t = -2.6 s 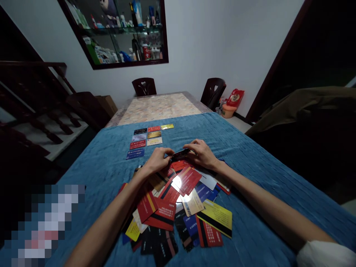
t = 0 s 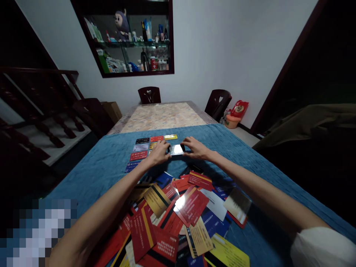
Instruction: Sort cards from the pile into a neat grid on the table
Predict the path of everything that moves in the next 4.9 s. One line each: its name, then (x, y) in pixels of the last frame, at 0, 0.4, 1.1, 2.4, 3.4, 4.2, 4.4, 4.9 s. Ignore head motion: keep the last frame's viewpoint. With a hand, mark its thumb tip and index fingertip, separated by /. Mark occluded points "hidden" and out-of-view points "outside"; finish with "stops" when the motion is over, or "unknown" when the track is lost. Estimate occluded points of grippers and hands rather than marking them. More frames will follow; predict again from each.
black card with white print: (177, 150) (174, 143) stops
black VIP card with beige back: (238, 204) (238, 204) (238, 204) (238, 204) (240, 200) (218, 182) stops
left hand: (170, 156)/(171, 149) (168, 150)/(168, 143) (167, 148)/(167, 146) (179, 155)/(181, 151) (250, 218)/(232, 184) (215, 188)/(213, 187) (213, 188)/(211, 189) (213, 186)/(208, 189)
right hand: (182, 155)/(179, 146) (179, 148)/(176, 141) (178, 146)/(176, 142) (197, 156)/(195, 154) (224, 172)/(219, 172) (219, 186)/(213, 178) (221, 191)/(214, 180) (223, 186)/(218, 185)

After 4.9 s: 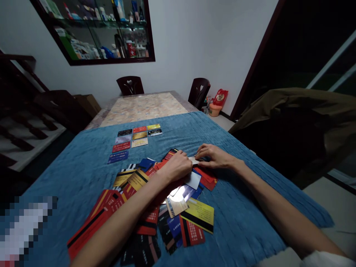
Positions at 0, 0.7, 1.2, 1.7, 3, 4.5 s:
black VIP card with beige back: (194, 160) (194, 160) (192, 159) (191, 156) (184, 154) (141, 149)
left hand: (190, 165)/(186, 169) (189, 166)/(188, 168) (183, 159)/(186, 162) (178, 156)/(187, 154) (174, 153)/(180, 152) (138, 157)/(141, 143)
right hand: (198, 164)/(195, 164) (199, 162)/(198, 165) (200, 156)/(196, 159) (199, 153)/(193, 152) (193, 158)/(187, 149) (156, 154)/(148, 144)

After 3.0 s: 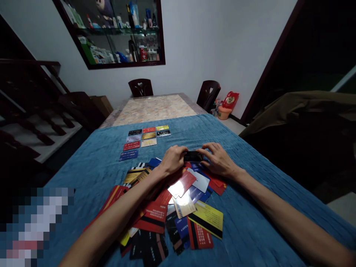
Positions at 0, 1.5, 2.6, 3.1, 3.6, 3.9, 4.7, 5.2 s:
black VIP card with beige back: (194, 156) (150, 148) (146, 151) (146, 151) (147, 151) (145, 153) stops
left hand: (183, 154)/(188, 153) (148, 155)/(150, 143) (143, 157)/(146, 152) (143, 156)/(146, 153) (143, 158)/(148, 155) (147, 158)/(152, 155) (181, 195)/(178, 184) (176, 194)/(175, 188)
right hand: (202, 160)/(196, 151) (164, 153)/(158, 144) (156, 155)/(154, 150) (156, 155)/(154, 150) (162, 156)/(158, 152) (169, 162)/(166, 160) (185, 190)/(177, 178) (185, 187)/(179, 182)

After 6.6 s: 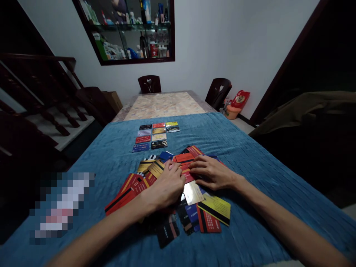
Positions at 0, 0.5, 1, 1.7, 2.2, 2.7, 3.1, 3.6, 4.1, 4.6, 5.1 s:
red card: (187, 175) (188, 173) (186, 165) (188, 159) (182, 159) (178, 159) (178, 157) (171, 143) (163, 133) (158, 124) (158, 123)
left hand: (183, 185)/(182, 182) (181, 177)/(180, 177) (174, 166)/(178, 168) (175, 164)/(179, 165) (179, 165)/(182, 165) (170, 160)/(173, 161) (168, 158)/(171, 158) (163, 149)/(166, 139) (157, 139)/(159, 131) (153, 128)/(154, 126) (153, 128)/(154, 126)

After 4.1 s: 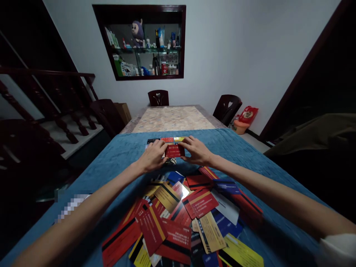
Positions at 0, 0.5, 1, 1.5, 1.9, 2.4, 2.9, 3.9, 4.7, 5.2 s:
red card: (175, 151) (168, 139) stops
left hand: (167, 157)/(169, 148) (162, 143)/(163, 141) (162, 142)/(162, 140) (162, 143)/(163, 143) (162, 143)/(164, 143) (161, 143)/(164, 143) (164, 141)/(168, 139) (201, 168)/(206, 165) (224, 195)/(217, 185) (224, 193)/(217, 188)
right hand: (181, 157)/(177, 145) (175, 142)/(174, 140) (172, 141)/(171, 139) (173, 142)/(172, 141) (172, 141)/(172, 141) (174, 141)/(172, 141) (176, 139)/(174, 138) (211, 165)/(212, 166) (231, 193)/(224, 181) (232, 193)/(224, 185)

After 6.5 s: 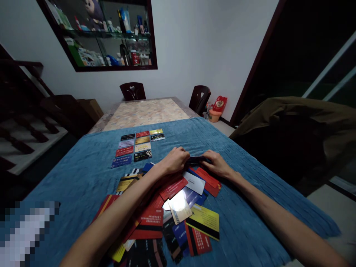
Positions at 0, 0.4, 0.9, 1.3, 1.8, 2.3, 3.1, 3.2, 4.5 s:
dark blue card: (195, 159) (194, 155) (192, 152) (187, 153) (184, 156) (184, 156) (180, 156) (178, 158) (125, 160)
left hand: (188, 161)/(186, 164) (186, 161)/(188, 162) (182, 155)/(187, 152) (182, 154)/(185, 153) (175, 158)/(182, 151) (175, 160)/(180, 151) (172, 163)/(175, 152) (168, 165)/(173, 154) (116, 167)/(121, 156)
right hand: (201, 161)/(201, 164) (202, 153)/(200, 154) (194, 148)/(189, 147) (189, 151)/(184, 148) (190, 159)/(184, 151) (189, 160)/(184, 150) (187, 162)/(184, 150) (184, 164)/(181, 152) (133, 166)/(132, 156)

